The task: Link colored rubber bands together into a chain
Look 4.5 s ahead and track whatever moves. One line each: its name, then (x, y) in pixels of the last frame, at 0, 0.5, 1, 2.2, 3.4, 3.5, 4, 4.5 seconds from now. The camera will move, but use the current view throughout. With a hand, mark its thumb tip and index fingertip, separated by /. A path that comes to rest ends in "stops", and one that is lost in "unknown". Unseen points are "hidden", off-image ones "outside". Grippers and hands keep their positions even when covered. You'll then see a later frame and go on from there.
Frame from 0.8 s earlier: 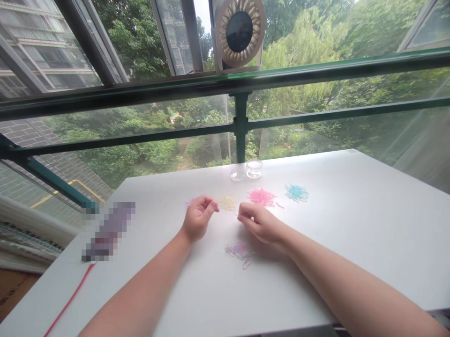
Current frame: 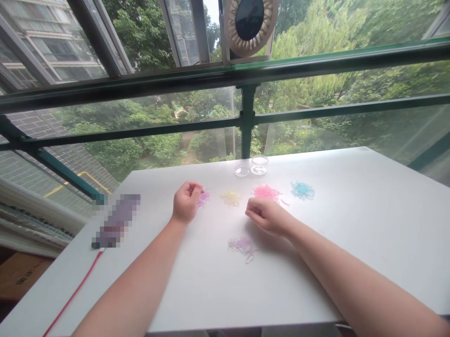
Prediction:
small teal rubber band: (246, 213) (284, 202) hidden hidden hidden hidden hidden hidden
small purple rubber band: hidden (262, 239) (262, 239) (259, 231) (243, 218) stops
left hand: (200, 186)/(200, 189) (195, 194)/(196, 194) (192, 194)/(197, 191) (225, 210)/(226, 210) (237, 220)/(239, 220) stops
right hand: (250, 213)/(254, 217) (287, 204)/(287, 203) (279, 192)/(279, 193) (259, 232)/(263, 234) (242, 218)/(246, 221) stops

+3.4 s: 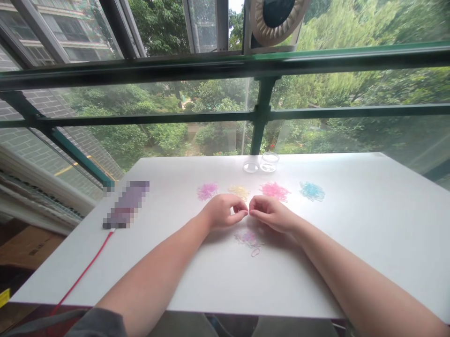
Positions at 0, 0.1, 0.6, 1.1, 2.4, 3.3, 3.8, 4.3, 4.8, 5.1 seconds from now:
left hand: (245, 214)/(246, 214) (245, 214)/(246, 214) (243, 214)/(245, 215) (245, 216)/(246, 211) (242, 213)/(242, 215) (244, 219)/(243, 218) (242, 223)/(238, 220) (239, 219)/(234, 216) (240, 220)/(236, 218) (233, 212)/(226, 210)
right hand: (250, 213)/(253, 215) (250, 213)/(253, 215) (251, 215)/(253, 214) (251, 212)/(255, 213) (249, 221)/(250, 212) (250, 218)/(254, 218) (250, 222)/(257, 221) (255, 216)/(263, 214) (251, 220)/(259, 219) (255, 213)/(264, 213)

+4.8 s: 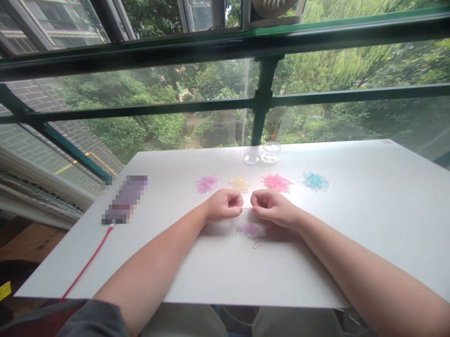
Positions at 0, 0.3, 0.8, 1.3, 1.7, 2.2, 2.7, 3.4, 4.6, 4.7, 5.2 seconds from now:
small purple rubber band: (247, 209) (246, 201) (245, 207) (247, 205) (248, 204) (247, 204) (247, 205) (244, 200) (246, 205) stops
left hand: (241, 213)/(236, 211) (234, 205)/(226, 203) (244, 210)/(238, 209) (246, 209)/(239, 208) (245, 207)/(239, 207) (246, 208)/(239, 207) (246, 208)/(240, 208) (236, 203)/(229, 202) (243, 208)/(239, 208) stops
right hand: (252, 213)/(260, 211) (256, 205)/(265, 205) (247, 209)/(252, 209) (250, 208)/(255, 208) (250, 209)/(258, 208) (249, 206)/(254, 204) (250, 207)/(256, 206) (255, 204)/(262, 205) (251, 204)/(252, 207) stops

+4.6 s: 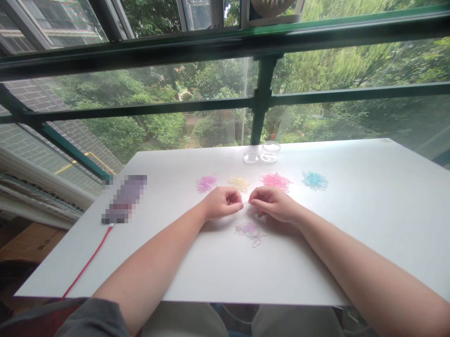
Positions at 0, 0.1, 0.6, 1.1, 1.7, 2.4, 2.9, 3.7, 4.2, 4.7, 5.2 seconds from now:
left hand: (243, 207)/(239, 207) (243, 207)/(239, 208) (244, 208)/(239, 209) (242, 204)/(238, 208) (241, 204)/(238, 211) (242, 204)/(237, 211) (238, 207)/(234, 211) (234, 204)/(229, 207) (237, 202)/(233, 206) (239, 202)/(235, 208) (239, 202)/(237, 208)
right hand: (250, 203)/(252, 206) (251, 204)/(252, 206) (251, 205)/(253, 207) (251, 207)/(252, 208) (252, 207)/(253, 206) (252, 207)/(253, 206) (255, 204)/(256, 204) (259, 201)/(262, 200) (255, 204)/(254, 200) (249, 204)/(245, 199) (251, 206)/(248, 205)

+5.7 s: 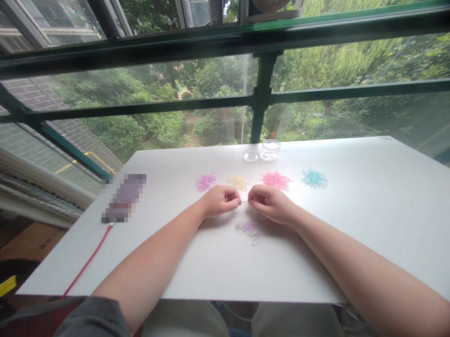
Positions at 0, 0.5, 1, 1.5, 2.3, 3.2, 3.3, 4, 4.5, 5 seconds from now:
small purple rubber band: (245, 201) (248, 201) (247, 201) (247, 201) (247, 201) (209, 183) (207, 183) hidden hidden hidden
small pinkish-purple rubber band: hidden hidden hidden hidden hidden hidden hidden (251, 224) (249, 217) (248, 207)
left hand: (240, 203)/(238, 207) (245, 206)/(245, 205) (242, 203)/(241, 204) (242, 203)/(241, 204) (241, 204)/(240, 204) (205, 181)/(208, 180) (202, 182)/(205, 181) (203, 176)/(204, 179) (208, 177)/(207, 179) (239, 204)/(241, 198)
right hand: (254, 204)/(252, 206) (255, 204)/(253, 206) (258, 205)/(257, 206) (258, 205)/(256, 205) (258, 204)/(256, 205) (254, 202)/(254, 202) (255, 203)/(254, 202) (255, 227)/(251, 221) (252, 216)/(253, 217) (250, 209)/(250, 213)

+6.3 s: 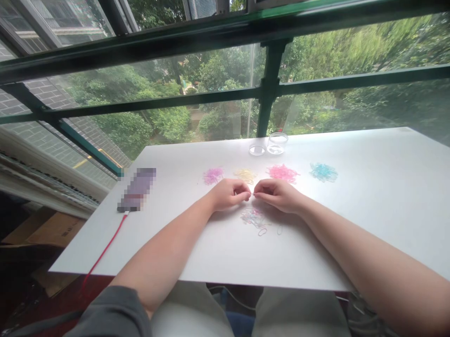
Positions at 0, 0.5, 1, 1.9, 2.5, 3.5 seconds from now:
left hand: (249, 196)/(249, 198) (246, 198)/(246, 199) (238, 199)/(236, 199) (250, 192)/(247, 196) (250, 192)/(246, 196) (252, 196)/(250, 194)
right hand: (257, 196)/(257, 199) (260, 197)/(261, 199) (265, 195)/(266, 197) (256, 197)/(254, 190) (255, 193)/(252, 189) (256, 192)/(255, 193)

